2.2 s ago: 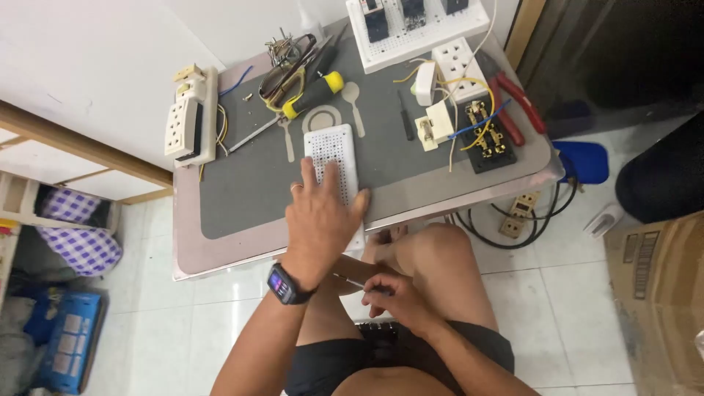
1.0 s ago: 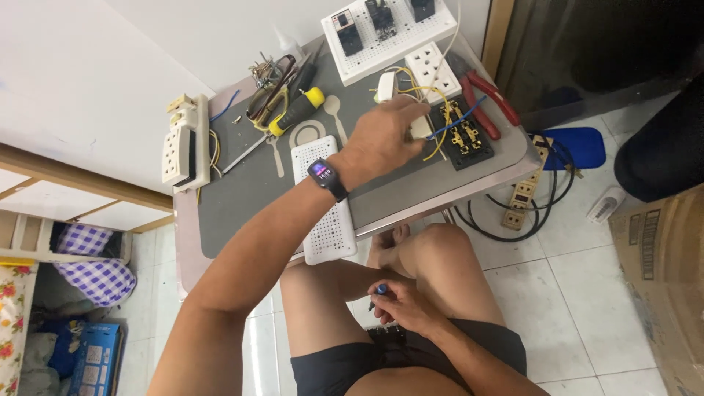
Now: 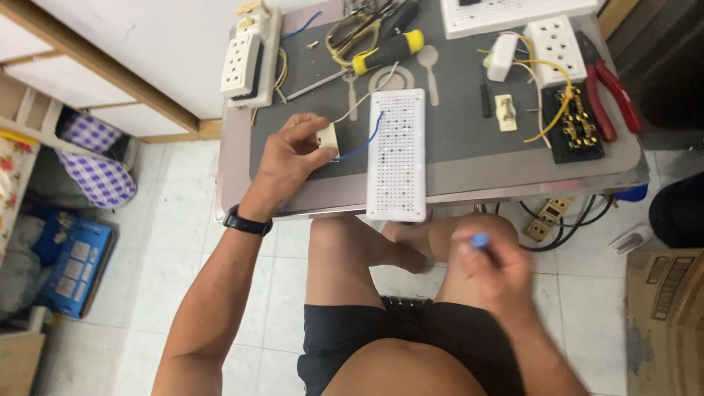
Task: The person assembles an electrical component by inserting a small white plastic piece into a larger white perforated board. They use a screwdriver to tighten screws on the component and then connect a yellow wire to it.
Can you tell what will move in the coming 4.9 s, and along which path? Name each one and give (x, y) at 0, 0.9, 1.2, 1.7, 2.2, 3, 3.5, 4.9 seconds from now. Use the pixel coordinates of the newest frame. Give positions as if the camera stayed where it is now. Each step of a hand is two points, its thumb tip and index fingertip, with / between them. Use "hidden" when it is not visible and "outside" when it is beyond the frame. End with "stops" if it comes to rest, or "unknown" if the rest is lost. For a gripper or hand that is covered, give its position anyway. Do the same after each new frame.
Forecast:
white perforated board: (397, 155) (397, 155) (397, 155) (397, 155) (397, 155) (397, 155) (397, 155) (414, 169)
cream fuse holder with wires: (327, 140) (319, 52) (333, 19) (347, 22) (355, 24) (368, 31) (379, 34) (428, 61)
black screwdriver with blue cap: (482, 245) (419, 61) (425, 50) (437, 57) (446, 55) (441, 78) (439, 84) (437, 234)
left hand: (333, 155)/(326, 122) (310, 36)/outside (338, 16)/outside (350, 7)/(357, 0) (358, 7)/(365, 1) (373, 12)/(379, 16) (391, 15)/(392, 13) (452, 49)/(447, 28)
right hand: (461, 251)/(460, 236) (405, 74)/(439, 84) (400, 58)/(407, 84) (412, 63)/(412, 81) (421, 64)/(415, 75) (419, 81)/(418, 93) (425, 89)/(416, 99) (412, 226)/(401, 231)

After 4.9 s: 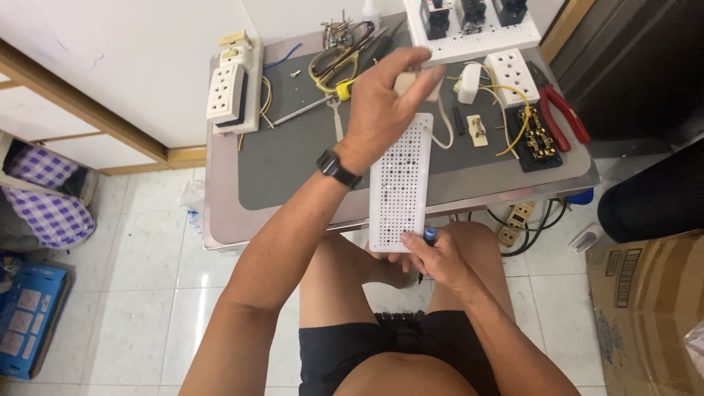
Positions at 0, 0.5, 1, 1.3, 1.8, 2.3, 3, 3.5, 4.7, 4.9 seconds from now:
white perforated board: (400, 184) (396, 214) (414, 332) (416, 329) (422, 334) (422, 340) (427, 339) (426, 295) (419, 298) (410, 267)
cream fuse holder with wires: (416, 85) (389, 115) (402, 222) (405, 220) (408, 227) (426, 265) (434, 280) (427, 246) (417, 259) (405, 222)
black screwdriver with blue cap: (428, 243) (466, 249) (476, 290) (496, 295) (494, 274) (469, 280) (479, 333) (474, 307) (471, 331) (458, 292)
left hand: (437, 74)/(430, 57) (396, 105)/(392, 100) (407, 217)/(408, 209) (410, 215)/(413, 208) (408, 222)/(411, 205) (439, 285)/(427, 234) (425, 296)/(424, 266) (423, 262)/(411, 228) (408, 273)/(402, 243) (400, 236)/(395, 208)
right hand: (404, 237)/(393, 243) (429, 245)/(437, 252) (449, 262)/(450, 266) (455, 273)/(454, 264) (449, 264)/(446, 243) (433, 274)/(438, 283) (471, 360)/(435, 311) (441, 306)/(426, 268) (434, 334)/(424, 316) (428, 294)/(416, 281)

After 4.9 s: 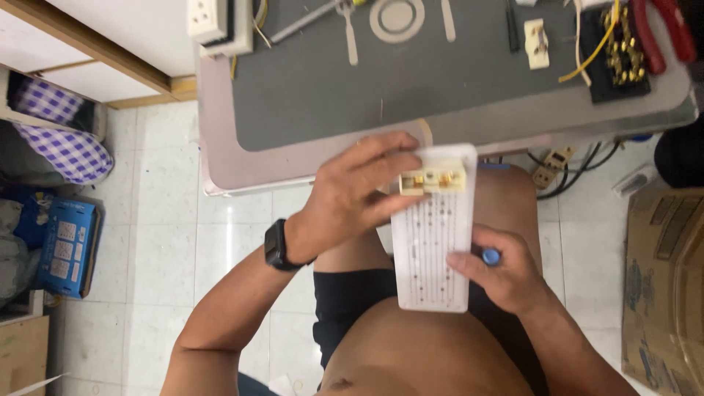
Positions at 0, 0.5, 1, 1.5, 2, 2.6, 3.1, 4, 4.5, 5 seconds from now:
white perforated board: (433, 229) (410, 173) (411, 174) (412, 175) (413, 173) (415, 172) (411, 170) stops
cream fuse holder with wires: (432, 179) (394, 99) (393, 97) (391, 99) (393, 97) stops
black screwdriver with blue cap: (487, 256) (462, 177) (599, 178) (663, 7) (673, 46) (647, 51) (484, 91) (476, 82) (474, 75) (483, 72)
small metal screw: hidden hidden hidden (572, 38) (572, 38) (528, 42) (398, 90) (397, 94) stops
left hand: (424, 196)/(420, 162) (389, 114)/(383, 92) (393, 112)/(384, 97) (393, 116)/(384, 101) (395, 113)/(387, 100) (394, 110)/(383, 95) (394, 113)/(388, 92) stops
right hand: (451, 258)/(438, 240) (420, 174)/(415, 169) (634, 105)/(573, 147) outside (648, 19)/(635, 40) (632, 27)/(631, 33) (457, 95)/(465, 79) (451, 82)/(458, 73) (456, 66)/(454, 69) (467, 57)/(469, 61)

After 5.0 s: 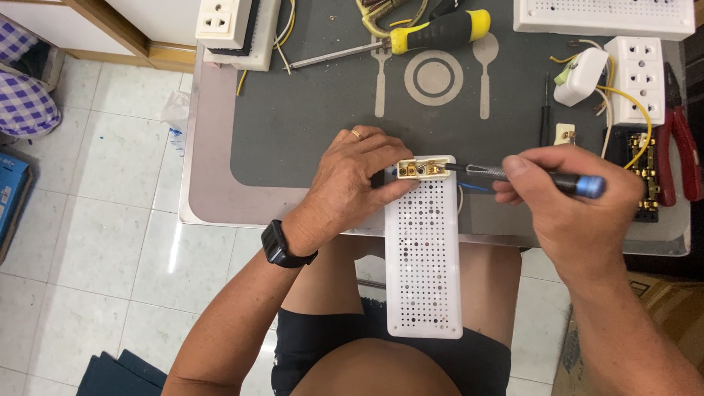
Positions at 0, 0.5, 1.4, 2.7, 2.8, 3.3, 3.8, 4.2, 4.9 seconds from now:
black screwdriver with blue cap: (523, 176) (517, 188) (514, 166) (508, 182) (510, 184) (510, 184) (510, 181) (521, 179) (519, 179)
right hand: (510, 156)/(510, 159) (489, 168)/(500, 178) (492, 139)/(500, 155) (482, 169)/(494, 171) (484, 171)/(496, 172) (488, 172)/(498, 174) (485, 167)/(495, 171) (501, 151)/(507, 169) (493, 167)/(508, 165)

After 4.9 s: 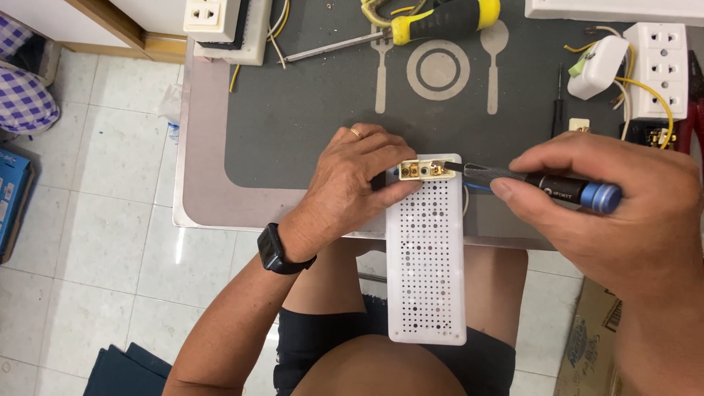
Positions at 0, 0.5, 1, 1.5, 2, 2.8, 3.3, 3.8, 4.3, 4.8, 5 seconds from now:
black screwdriver with blue cap: (530, 184) (523, 184) (525, 183) (520, 183) (523, 185) (509, 193) (512, 192) (520, 191) (525, 185) (522, 185) (515, 185)
left hand: (421, 187)/(417, 156) (421, 185)/(416, 158) (421, 186)/(418, 157) (421, 186)/(417, 158) (422, 186)/(418, 158) (421, 187)/(416, 159) (422, 179)/(430, 158) (424, 178)/(425, 169) (431, 178)/(421, 173) (426, 179)/(423, 157) (429, 180)/(425, 158)
right hand: (502, 170)/(518, 168) (497, 172)/(514, 173) (498, 168)/(516, 172) (494, 170)/(512, 171) (493, 183)/(507, 177) (486, 190)/(484, 190) (481, 189)/(488, 188) (488, 176)/(505, 183) (487, 168)/(509, 180) (483, 170)/(505, 179) (476, 173)/(498, 179)

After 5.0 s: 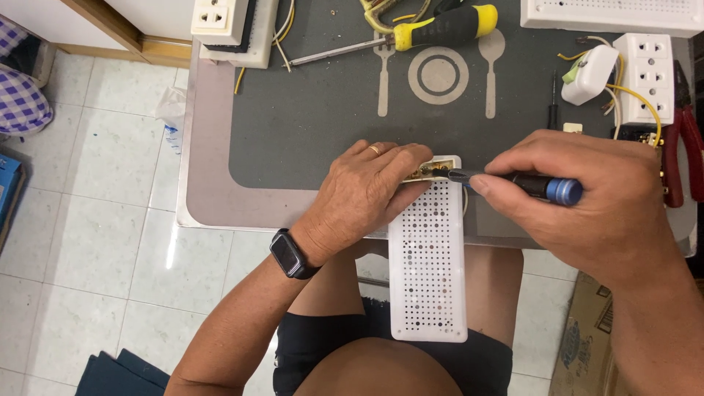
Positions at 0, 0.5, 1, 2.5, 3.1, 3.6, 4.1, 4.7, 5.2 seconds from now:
black screwdriver with blue cap: (513, 184) (506, 182) (486, 178) (450, 149) (464, 150) (465, 141) (465, 163) (468, 164) (491, 156)
left hand: (429, 180)/(425, 159) (429, 182)/(425, 159) (415, 184)/(421, 156) (403, 180)/(429, 148) (401, 179)/(419, 141) (401, 180)/(420, 142) (395, 181)/(416, 146) (405, 188)/(418, 165) (408, 180)/(418, 154)
right hand: (475, 172)/(496, 178) (474, 168)/(490, 180) (462, 172)/(469, 180) (434, 137)/(420, 112) (461, 150)/(448, 120) (439, 146)/(441, 94) (450, 151)/(443, 131) (437, 162)/(434, 123) (469, 165)/(482, 137)

